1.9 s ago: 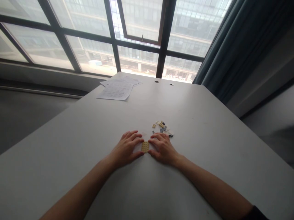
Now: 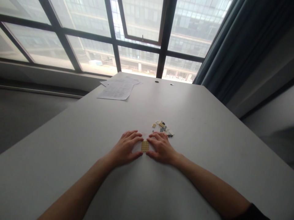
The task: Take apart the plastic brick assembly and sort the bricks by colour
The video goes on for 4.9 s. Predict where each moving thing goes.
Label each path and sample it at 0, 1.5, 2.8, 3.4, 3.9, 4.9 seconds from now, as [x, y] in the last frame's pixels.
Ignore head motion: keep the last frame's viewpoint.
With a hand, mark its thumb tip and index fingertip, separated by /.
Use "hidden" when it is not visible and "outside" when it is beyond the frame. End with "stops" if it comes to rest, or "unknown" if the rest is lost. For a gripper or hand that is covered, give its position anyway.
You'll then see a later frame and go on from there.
left hand: [141, 152]/[144, 140] [134, 147]/[139, 139] [143, 154]/[142, 147] [142, 150]/[146, 137] [141, 151]/[143, 141] [142, 151]/[143, 137]
right hand: [146, 153]/[146, 140] [140, 153]/[142, 139] [150, 148]/[145, 142] [146, 161]/[148, 143] [146, 154]/[146, 142] [149, 147]/[149, 135]

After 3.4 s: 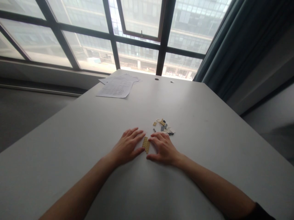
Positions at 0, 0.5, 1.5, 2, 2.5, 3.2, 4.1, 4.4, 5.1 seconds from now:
rectangular tan brick: [162, 123] [162, 123] [162, 123] [162, 123] [162, 123] [157, 142] stops
left hand: [143, 148]/[147, 135] [142, 149]/[144, 139] [143, 150]/[143, 135] [142, 147]/[144, 137] [142, 145]/[143, 136] [146, 148]/[147, 138] [145, 149]/[147, 138] [147, 154]/[149, 137] [146, 150]/[147, 139]
right hand: [147, 159]/[148, 141] [147, 152]/[147, 141] [150, 146]/[150, 133] [169, 125]/[168, 123] [162, 123]/[163, 123] [160, 147]/[156, 136] [156, 147]/[155, 137] stops

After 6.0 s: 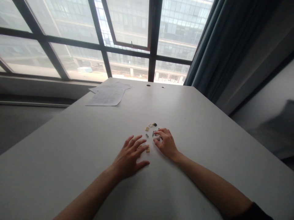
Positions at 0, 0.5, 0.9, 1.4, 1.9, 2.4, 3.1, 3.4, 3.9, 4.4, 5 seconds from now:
small tan plate: [147, 129] [147, 129] [152, 136] [150, 147] [150, 148] [146, 144] [129, 147] [130, 149] stops
left hand: [147, 161]/[149, 148] [146, 160]/[147, 150] [145, 159]/[145, 152] [145, 160]/[146, 151] [145, 160]/[147, 151] [130, 155]/[130, 139] [120, 151]/[126, 147] [123, 151]/[129, 146] [127, 150]/[131, 146] [128, 150]/[132, 147] [128, 152]/[131, 149]
right hand: [155, 139]/[153, 134] [147, 129]/[147, 128] [153, 137]/[151, 135] [153, 150]/[150, 144] [152, 150]/[150, 146] [148, 146]/[146, 142] [130, 150]/[130, 146] [140, 147]/[139, 142] [140, 157]/[141, 145] [139, 158]/[139, 147] [139, 158]/[139, 147]

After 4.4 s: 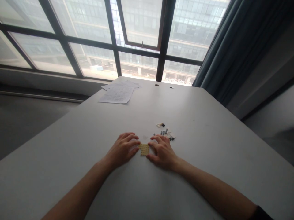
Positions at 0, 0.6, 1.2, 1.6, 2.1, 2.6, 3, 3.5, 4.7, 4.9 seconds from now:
tiny tan brick: hidden hidden hidden [160, 124] [160, 124] [161, 124] [148, 132] [140, 135] [138, 149] [137, 149]
left hand: [137, 147]/[140, 145] [136, 149]/[140, 147] [131, 151]/[139, 144] [135, 150]/[139, 147] [135, 148]/[139, 144] [135, 149]/[139, 145] [141, 143]/[140, 135] [138, 139]/[136, 133] [138, 151]/[139, 145] [138, 151]/[139, 146]
right hand: [147, 156]/[147, 146] [147, 156]/[147, 145] [148, 156]/[148, 143] [156, 142]/[157, 134] [171, 127]/[170, 124] [161, 124]/[162, 124] [148, 131]/[149, 129] [142, 136]/[145, 134] [168, 139]/[168, 139] [171, 139]/[172, 139]

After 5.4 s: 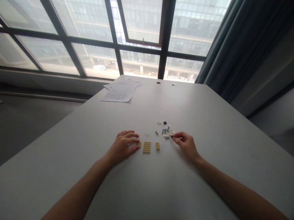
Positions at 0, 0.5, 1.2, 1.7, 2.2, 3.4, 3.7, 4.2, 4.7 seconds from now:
grey plate: [168, 130] [168, 130] [168, 130] [168, 130] [168, 130] [168, 130] [167, 129] [160, 138] [159, 140]
left hand: [139, 147]/[140, 144] [137, 148]/[137, 143] [138, 146]/[139, 143] [138, 147]/[139, 143] [139, 147]/[139, 141] [148, 138]/[149, 135] [149, 139]/[151, 135] [157, 142]/[158, 139] [156, 142]/[157, 140]
right hand: [173, 137]/[173, 137] [176, 136]/[176, 136] [160, 153]/[159, 138] [157, 151]/[157, 142] [161, 148]/[161, 138] [171, 132]/[167, 126] [167, 131]/[165, 126] [162, 136]/[160, 137] [159, 146]/[161, 136]

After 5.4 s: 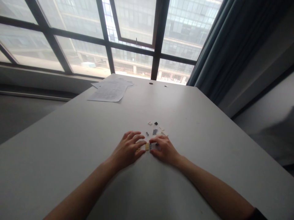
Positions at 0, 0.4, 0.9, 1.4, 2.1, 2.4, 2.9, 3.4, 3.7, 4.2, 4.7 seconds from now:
grey plate: [151, 147] [152, 146] hidden hidden hidden hidden [158, 143] [159, 143] [161, 142] [157, 148] [153, 151]
left hand: [144, 150]/[147, 144] [143, 148]/[152, 144] [130, 137]/[135, 133] [122, 143]/[128, 139] [125, 145]/[130, 139] [124, 144]/[130, 139] [129, 148]/[131, 144] [133, 146]/[137, 140] [145, 145]/[153, 145] [147, 140]/[148, 139] [141, 147]/[149, 145]
right hand: [152, 151]/[149, 143] [154, 150]/[150, 142] [151, 157]/[147, 152] [147, 160]/[144, 154] [146, 156]/[143, 150] [147, 155]/[143, 149] [157, 144]/[153, 138] [160, 147]/[155, 140] [161, 146]/[158, 139] [157, 153]/[155, 144] [153, 155]/[152, 144]

